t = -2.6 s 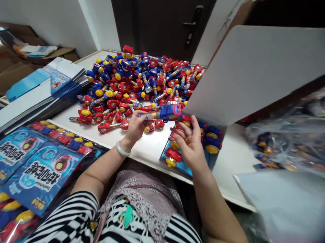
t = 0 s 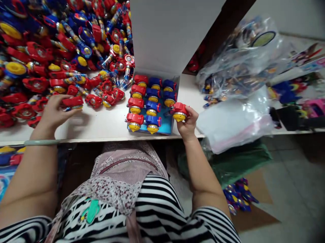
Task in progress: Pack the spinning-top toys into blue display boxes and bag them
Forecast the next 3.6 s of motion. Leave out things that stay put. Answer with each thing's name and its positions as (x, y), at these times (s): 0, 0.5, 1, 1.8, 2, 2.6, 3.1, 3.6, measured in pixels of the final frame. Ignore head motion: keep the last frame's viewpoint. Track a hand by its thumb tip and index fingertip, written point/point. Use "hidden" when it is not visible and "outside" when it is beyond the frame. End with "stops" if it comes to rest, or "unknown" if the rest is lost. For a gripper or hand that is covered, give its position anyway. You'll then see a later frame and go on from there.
red spinning-top toy: (179, 112) (177, 109) (170, 111) (170, 111) (170, 111) (170, 111) (170, 111) hidden
red spinning-top toy: hidden (68, 87) (113, 79) (171, 126) stops
right hand: (175, 119)/(184, 109) (175, 116)/(182, 103) (170, 124)/(185, 95) (172, 133)/(171, 119) (188, 124)/(198, 99) (216, 59)/(194, 72) (184, 90)/(189, 71) (178, 112)/(182, 92)

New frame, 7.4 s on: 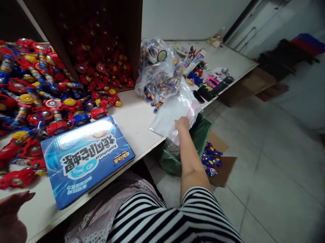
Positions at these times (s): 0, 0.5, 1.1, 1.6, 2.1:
clear plastic bag: (174, 115) (161, 116) (81, 110) (73, 122) (55, 100)
right hand: (173, 116)/(174, 115) (148, 93)/(146, 93) (85, 186)/(79, 181) (95, 134)/(94, 131) (78, 88)/(93, 94)

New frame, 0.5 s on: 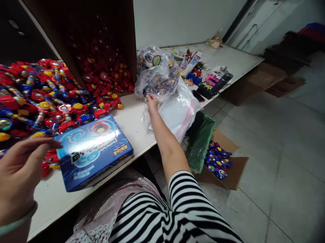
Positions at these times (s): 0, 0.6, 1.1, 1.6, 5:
clear plastic bag: (160, 115) (87, 109) (81, 119) (67, 100) (93, 104)
right hand: (146, 94)/(144, 95) (89, 173)/(84, 169) (99, 130)/(98, 128) (85, 91)/(97, 95) (118, 119)/(118, 116)

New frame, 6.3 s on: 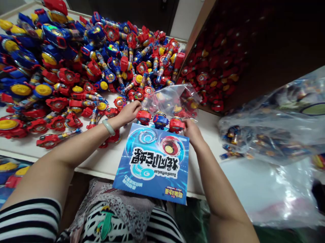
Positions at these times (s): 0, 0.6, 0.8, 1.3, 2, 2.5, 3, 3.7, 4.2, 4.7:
clear plastic bag: (170, 103) (171, 103) (171, 103) (168, 107) (167, 120) (162, 124) (160, 129) (159, 133) (158, 143) (151, 166)
left hand: (141, 107)/(141, 109) (138, 111)/(141, 110) (141, 108)/(142, 108) (132, 121)/(134, 120) (122, 142)/(125, 143) (122, 147)/(125, 148) (117, 157)/(118, 160) (124, 145)/(126, 142) (120, 158)/(122, 158) (107, 183)/(106, 185)
right hand: (181, 126)/(178, 123) (174, 134)/(172, 130) (179, 127)/(178, 126) (192, 137)/(188, 138) (185, 160)/(182, 160) (187, 166)/(185, 165) (184, 172)/(183, 171) unknown

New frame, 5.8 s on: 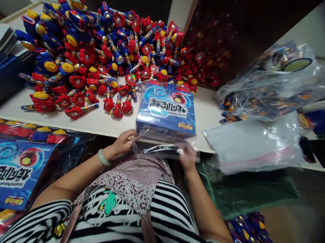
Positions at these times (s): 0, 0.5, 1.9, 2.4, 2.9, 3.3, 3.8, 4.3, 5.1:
blue display box: (167, 111) (161, 118) (161, 118) (161, 118) (161, 118) (161, 118) (161, 118) (161, 118) (164, 112)
clear plastic bag: (165, 122) (161, 126) (150, 131) (147, 126) (156, 128) (158, 131) (159, 132) (161, 125) (166, 113)
left hand: (138, 137)/(135, 138) (120, 144)/(116, 144) (110, 140)/(113, 139) (101, 138)/(113, 136) (105, 132)/(106, 133) (101, 144)/(101, 140) (105, 143)/(117, 148) (120, 143)/(121, 130) (134, 119)/(130, 118)
right hand: (180, 144)/(178, 146) (181, 161)/(185, 157) (108, 144)/(111, 142) unknown

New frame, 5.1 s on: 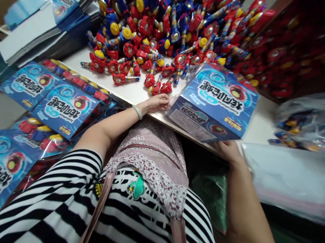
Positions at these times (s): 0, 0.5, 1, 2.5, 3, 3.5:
blue display box: (214, 105) (217, 101) (218, 99) (213, 96) hidden outside
clear plastic bag: (212, 108) (216, 103) (217, 101) (212, 97) hidden outside
left hand: (172, 103)/(168, 101) (183, 97)/(182, 95) (168, 102)/(172, 103) (217, 64)/(217, 79) unknown

